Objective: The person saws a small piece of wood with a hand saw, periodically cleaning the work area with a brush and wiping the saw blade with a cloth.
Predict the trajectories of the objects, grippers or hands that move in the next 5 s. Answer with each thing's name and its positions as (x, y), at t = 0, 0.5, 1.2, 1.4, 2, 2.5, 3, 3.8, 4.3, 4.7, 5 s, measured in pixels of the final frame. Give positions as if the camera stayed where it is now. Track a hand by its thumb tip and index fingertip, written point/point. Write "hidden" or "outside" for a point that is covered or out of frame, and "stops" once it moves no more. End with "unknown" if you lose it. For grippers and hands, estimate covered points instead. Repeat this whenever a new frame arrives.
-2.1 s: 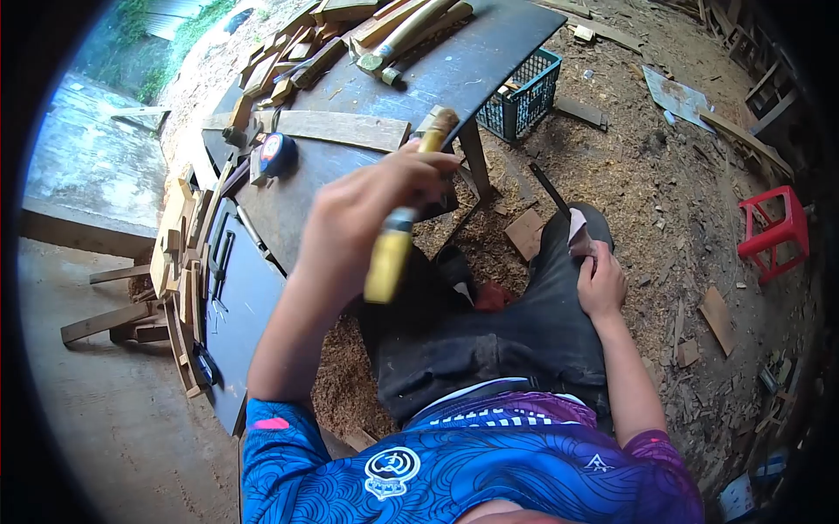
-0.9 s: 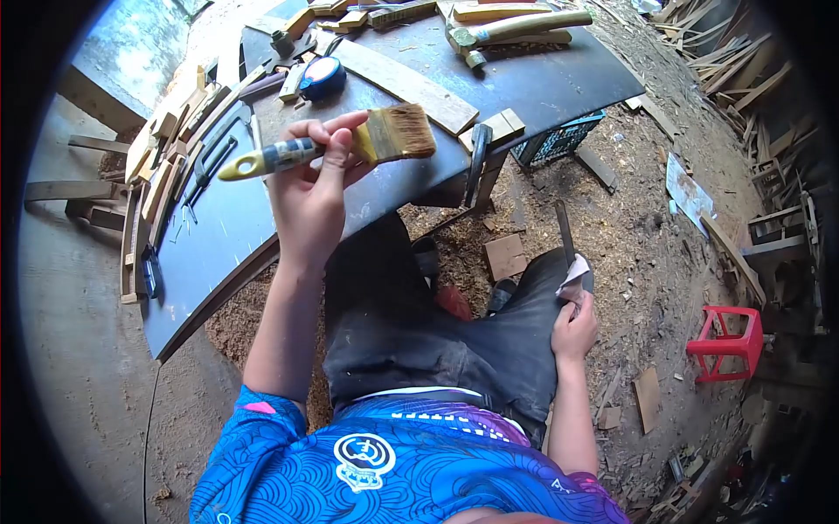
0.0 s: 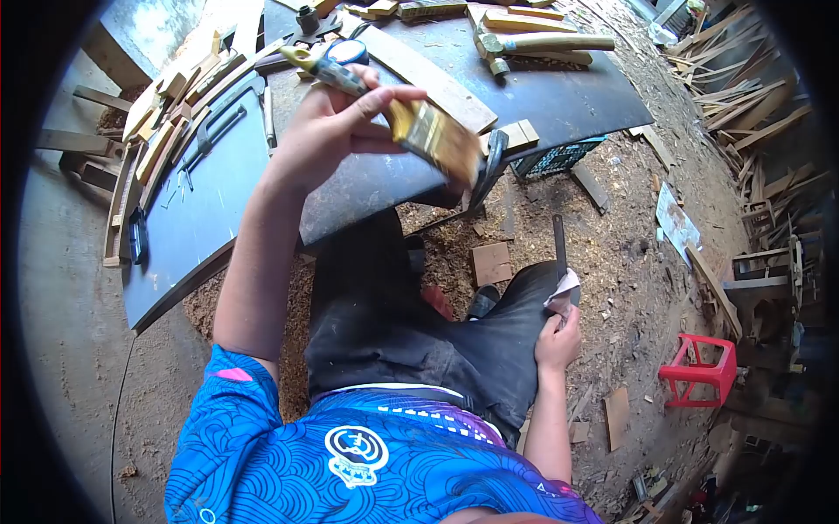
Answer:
paintbrush with yellow handle: (384, 109) (436, 103) (538, 246) (551, 206) (422, 98) (401, 81) stops
saw blade with cloth-wrapped grip: (564, 278) (562, 276) (564, 277) (564, 277) (566, 176) (536, 144) (530, 129) (547, 165) (557, 175) (552, 170) (530, 132)
left hand: (395, 98)/(380, 93) (454, 110)/(437, 98) (521, 262)/(532, 257) (532, 228)/(543, 222) (490, 115)/(490, 82) (494, 98)/(505, 77) (485, 97)/(494, 75) (508, 127)/(499, 125) (502, 118)/(496, 120) (500, 122)/(498, 126) (499, 122)/(502, 127)

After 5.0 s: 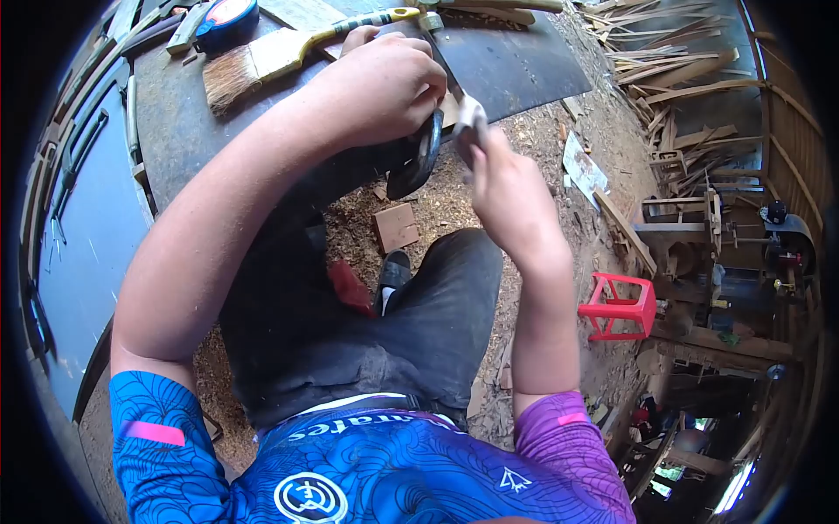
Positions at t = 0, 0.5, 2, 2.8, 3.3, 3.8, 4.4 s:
saw blade with cloth-wrapped grip: (464, 103) (481, 138) (470, 110) (488, 147) (477, 119) stops
left hand: (430, 93)/(430, 98) (430, 99)/(425, 110) (440, 101)/(419, 112) (428, 99)/(415, 112) (410, 65)/(420, 57) (414, 98)/(409, 108) (419, 84)/(414, 85)
right hand: (483, 159)/(486, 152) (489, 174)/(490, 160) (486, 158)/(487, 151) (492, 182)/(492, 178) (487, 162)/(486, 150) stops

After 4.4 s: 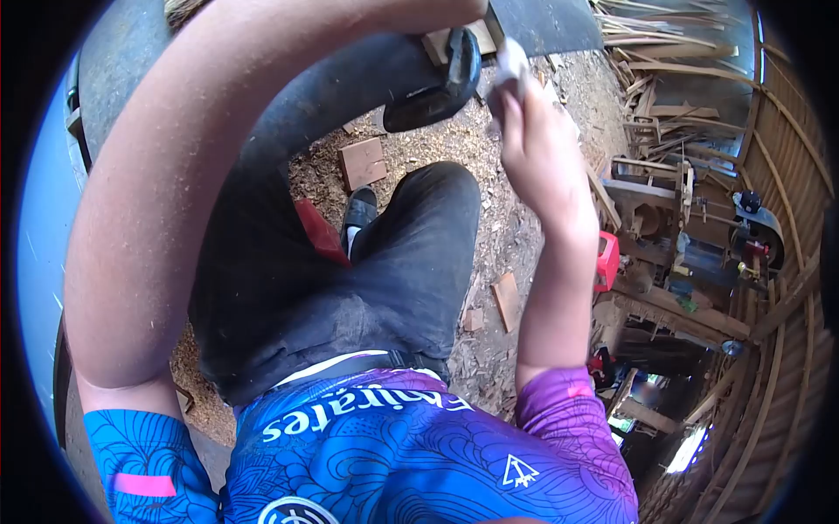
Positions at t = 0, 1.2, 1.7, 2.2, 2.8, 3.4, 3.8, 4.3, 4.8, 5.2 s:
paintbrush with yellow handle: (184, 10) (184, 10) outside outside (619, 95) (649, 12) (605, 114) (586, 75) (594, 63) (548, 27)
saw blade with cloth-wrapped grip: (506, 50) hidden (509, 92) (464, 222) (456, 196) stops

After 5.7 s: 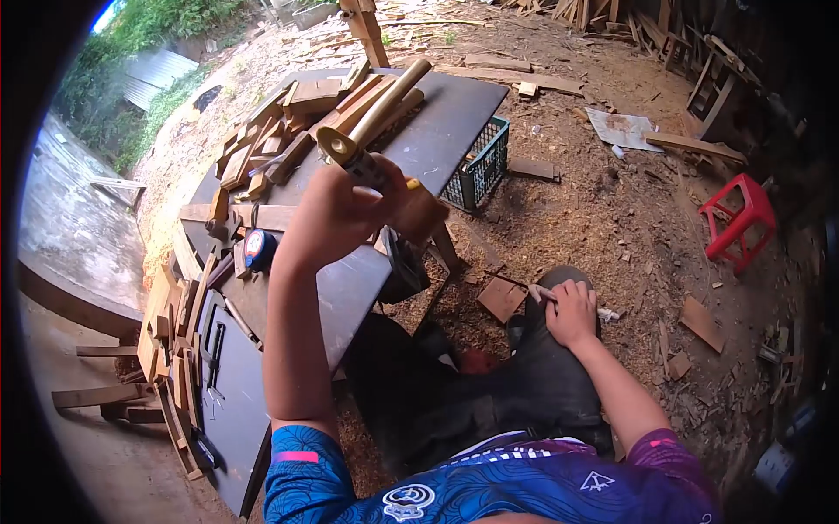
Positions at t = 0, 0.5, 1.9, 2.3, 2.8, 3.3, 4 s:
paintbrush with yellow handle: (380, 181) (306, 180) (295, 275) stops
saw blade with cloth-wrapped grip: (535, 290) (541, 290) (418, 213) (412, 210) (420, 217) (456, 231) (430, 213)
left hand: (393, 192)/(393, 184) (320, 177)/(305, 159) (390, 232)/(393, 224) (392, 233)/(395, 222) (388, 237)/(392, 222) stops
right hand: (550, 305)/(554, 296) (559, 305)/(559, 295) (457, 234)/(461, 228) (448, 231)/(451, 224) (463, 240)/(462, 229) (482, 258)/(476, 239) (461, 239)/(462, 229)

